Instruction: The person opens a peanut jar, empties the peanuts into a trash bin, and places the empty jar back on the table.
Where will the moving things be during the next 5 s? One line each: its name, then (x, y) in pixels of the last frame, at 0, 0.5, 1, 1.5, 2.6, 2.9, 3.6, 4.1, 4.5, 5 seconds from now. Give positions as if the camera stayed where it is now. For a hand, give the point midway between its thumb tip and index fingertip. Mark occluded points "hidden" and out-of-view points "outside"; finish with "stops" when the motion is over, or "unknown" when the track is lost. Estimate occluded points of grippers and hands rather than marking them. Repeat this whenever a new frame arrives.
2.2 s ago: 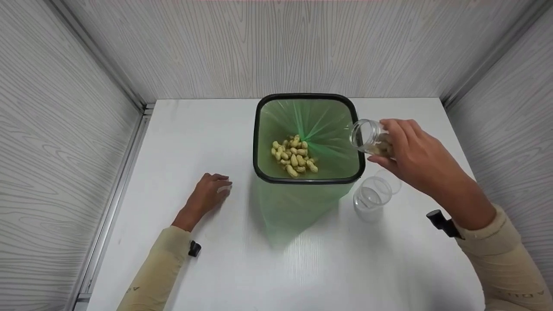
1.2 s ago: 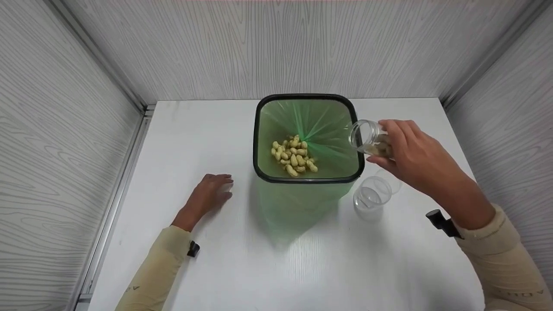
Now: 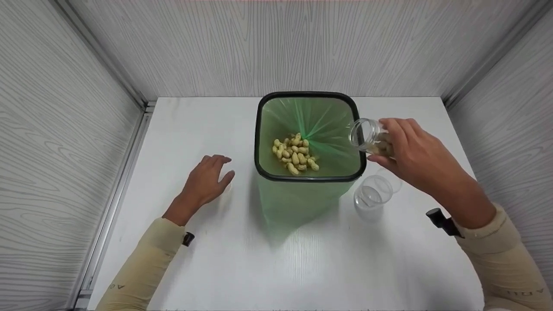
tall clear plastic jar: (383, 140) (384, 140) (384, 141) (384, 141) (382, 139) (383, 138) (382, 134) (382, 130) (383, 127) (384, 124)
left hand: (229, 162) (233, 155) (236, 148) (244, 139) (252, 130) stops
right hand: (373, 138) (373, 137) (373, 139) (373, 139) (372, 138) (371, 137) (363, 133) (357, 131) stops

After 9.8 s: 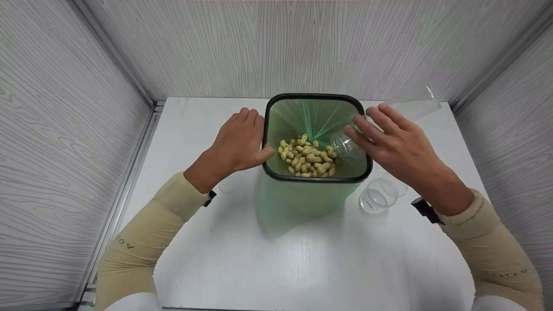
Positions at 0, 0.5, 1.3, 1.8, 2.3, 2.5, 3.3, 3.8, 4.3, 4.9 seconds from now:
tall clear plastic jar: (385, 122) (386, 122) (388, 122) (389, 123) (396, 120) (401, 119) (410, 114) (413, 116) (415, 119) (409, 129)
right hand: (356, 125) (356, 122) (359, 121) (359, 125) (369, 119) (375, 117) (395, 111) (404, 109) (409, 112) (407, 120)

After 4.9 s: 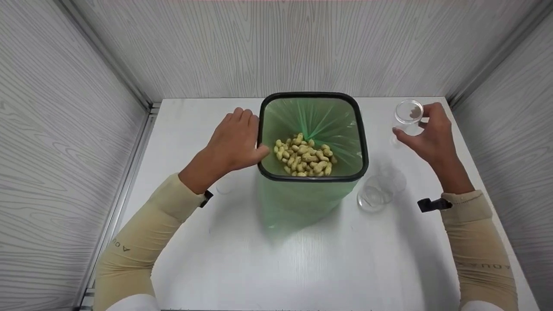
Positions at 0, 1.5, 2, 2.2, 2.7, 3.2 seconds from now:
tall clear plastic jar: (405, 126) (397, 145) (397, 148) stops
right hand: (403, 117) (397, 133) (397, 135) stops

